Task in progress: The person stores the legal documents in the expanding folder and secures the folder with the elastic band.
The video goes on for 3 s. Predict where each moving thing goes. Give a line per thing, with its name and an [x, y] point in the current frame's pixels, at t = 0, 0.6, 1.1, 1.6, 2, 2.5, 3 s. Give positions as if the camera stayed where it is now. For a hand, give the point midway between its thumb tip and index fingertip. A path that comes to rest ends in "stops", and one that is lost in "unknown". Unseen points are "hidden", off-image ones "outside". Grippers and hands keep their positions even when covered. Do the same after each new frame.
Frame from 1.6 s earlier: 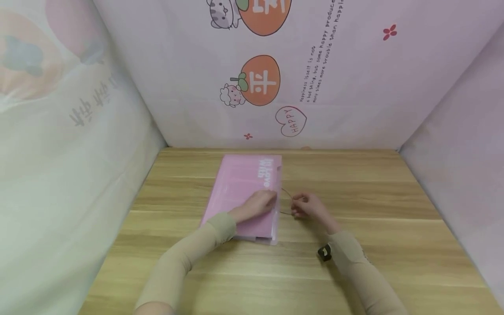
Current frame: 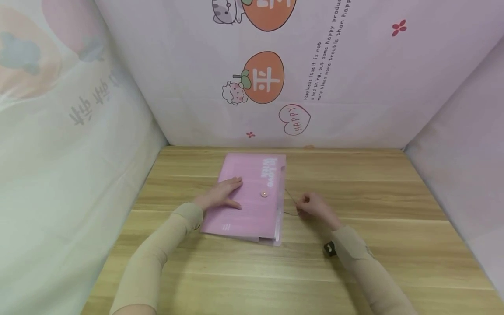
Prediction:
pink expanding folder: [248, 197] [258, 200] [266, 203] [266, 203] [266, 203] [266, 202] hidden
right hand: [303, 207] [301, 196] [296, 198] [295, 200] [291, 200] [287, 199] unknown

